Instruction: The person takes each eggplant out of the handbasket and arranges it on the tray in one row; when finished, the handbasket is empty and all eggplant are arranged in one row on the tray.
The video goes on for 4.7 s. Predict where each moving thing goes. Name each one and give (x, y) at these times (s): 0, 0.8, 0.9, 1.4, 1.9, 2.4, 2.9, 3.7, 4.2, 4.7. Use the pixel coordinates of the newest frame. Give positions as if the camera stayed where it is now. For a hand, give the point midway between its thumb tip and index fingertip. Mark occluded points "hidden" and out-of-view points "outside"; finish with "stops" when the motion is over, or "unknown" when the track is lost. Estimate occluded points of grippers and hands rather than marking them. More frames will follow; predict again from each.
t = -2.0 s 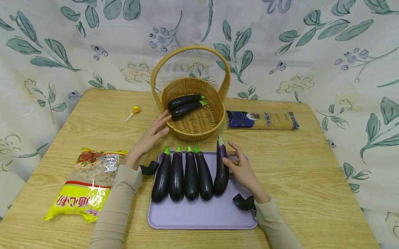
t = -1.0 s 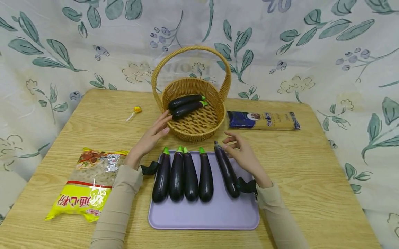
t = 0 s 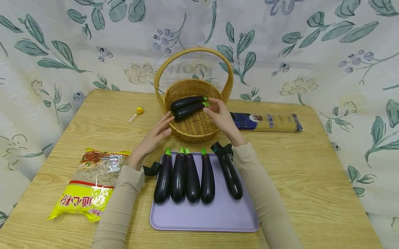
dark eggplant with green stem: (189, 111) (189, 111) (189, 111) (185, 111) (183, 110) (184, 108) (181, 108) (191, 97) (202, 101) (222, 119)
right hand: (202, 103) (192, 101) (192, 101) (188, 101) (187, 99) (193, 96) (183, 98) (190, 88) (204, 87) (223, 104)

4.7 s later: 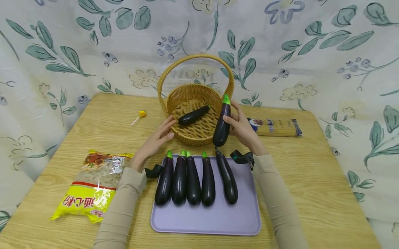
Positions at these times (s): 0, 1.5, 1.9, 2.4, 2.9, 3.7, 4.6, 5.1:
dark eggplant with green stem: (223, 123) (232, 174) stops
dark eggplant with green stem: (194, 115) (194, 115) (194, 115) (194, 115) (194, 115) (194, 115) (190, 116) (185, 109)
right hand: (223, 108) (225, 158) (225, 160) (233, 146) (221, 120) (207, 97) (198, 96) (191, 97)

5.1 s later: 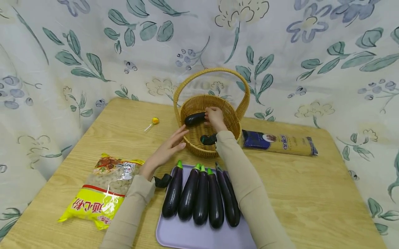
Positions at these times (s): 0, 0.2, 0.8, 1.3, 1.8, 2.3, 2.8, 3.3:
dark eggplant with green stem: (199, 118) (199, 119) (193, 114) (199, 112) (215, 118) (253, 143) (269, 171) (267, 189)
right hand: (205, 107) (205, 108) (198, 106) (200, 103) (215, 106) (250, 131) (266, 160) (264, 178)

